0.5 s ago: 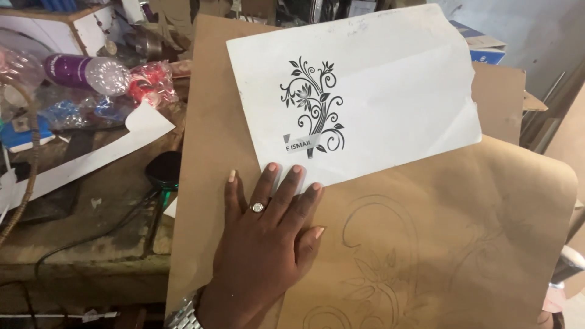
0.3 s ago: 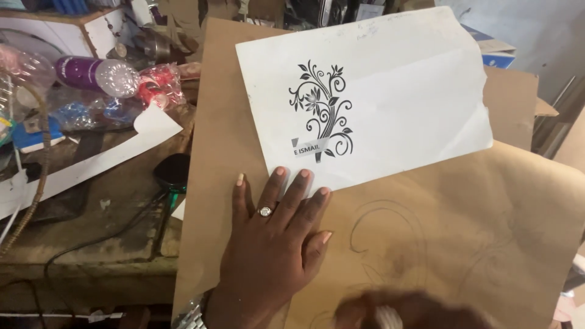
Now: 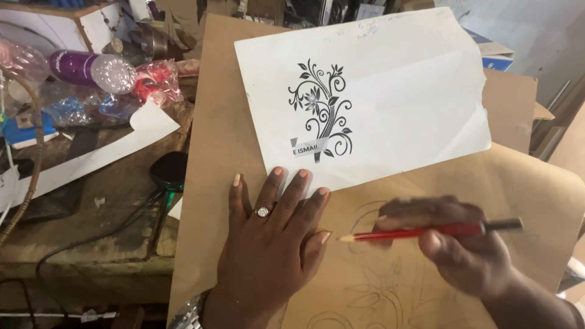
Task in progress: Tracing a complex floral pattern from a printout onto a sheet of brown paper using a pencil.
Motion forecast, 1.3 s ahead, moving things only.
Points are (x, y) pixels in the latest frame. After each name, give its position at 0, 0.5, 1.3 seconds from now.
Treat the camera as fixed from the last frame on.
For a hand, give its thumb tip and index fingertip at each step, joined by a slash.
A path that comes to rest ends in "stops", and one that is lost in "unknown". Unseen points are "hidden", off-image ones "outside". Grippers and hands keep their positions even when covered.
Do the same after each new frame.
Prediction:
red and black pencil: (430, 232) (414, 210) (416, 215)
right hand: (428, 244)/(385, 227) (382, 225)/(380, 215) (387, 227)/(385, 222)

